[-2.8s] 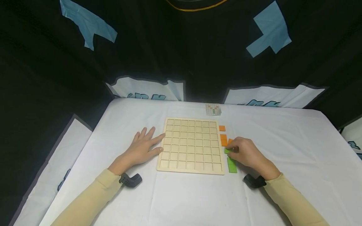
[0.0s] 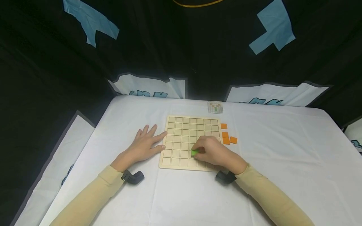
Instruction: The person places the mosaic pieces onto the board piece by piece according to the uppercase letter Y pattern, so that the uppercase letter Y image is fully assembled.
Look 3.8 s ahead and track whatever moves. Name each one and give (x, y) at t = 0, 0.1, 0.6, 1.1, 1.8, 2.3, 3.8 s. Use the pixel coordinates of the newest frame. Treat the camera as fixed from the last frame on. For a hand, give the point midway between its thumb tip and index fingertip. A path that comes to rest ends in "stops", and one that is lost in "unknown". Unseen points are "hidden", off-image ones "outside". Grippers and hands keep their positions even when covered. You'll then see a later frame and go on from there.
right hand: (189, 153) (188, 154) (187, 154) (187, 154) (188, 154) (192, 153) (226, 157)

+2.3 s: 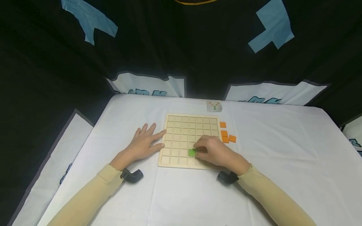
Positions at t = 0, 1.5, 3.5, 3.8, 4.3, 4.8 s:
right hand: (191, 151) (225, 155) stops

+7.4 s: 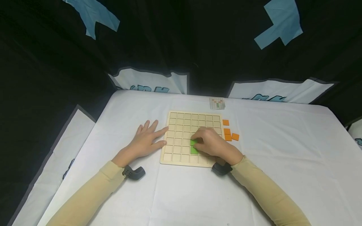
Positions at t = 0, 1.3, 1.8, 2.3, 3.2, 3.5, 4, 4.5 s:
right hand: (188, 142) (189, 141) (190, 141) (190, 140) (217, 141) (225, 149) (230, 160) (229, 163)

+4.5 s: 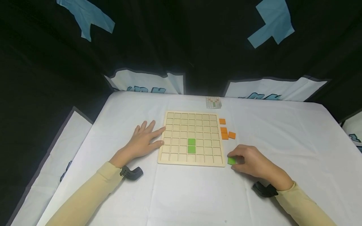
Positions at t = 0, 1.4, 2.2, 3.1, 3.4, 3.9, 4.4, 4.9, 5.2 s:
green square mosaic tile: (231, 161) (228, 147) (206, 134) (190, 131) (189, 131) (191, 132) stops
right hand: (226, 161) (223, 147) (201, 134) (185, 131) stops

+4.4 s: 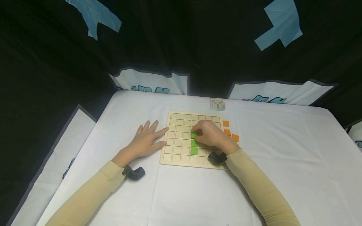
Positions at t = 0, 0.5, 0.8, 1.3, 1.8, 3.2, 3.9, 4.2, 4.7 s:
orange square mosaic tile: (235, 137) (235, 137) (235, 137) (235, 137) hidden (234, 137) (234, 137) (233, 137) (224, 136)
right hand: (190, 134) (189, 134) (190, 134) (190, 134) (201, 128) (229, 136) (229, 138) (227, 137) (219, 136)

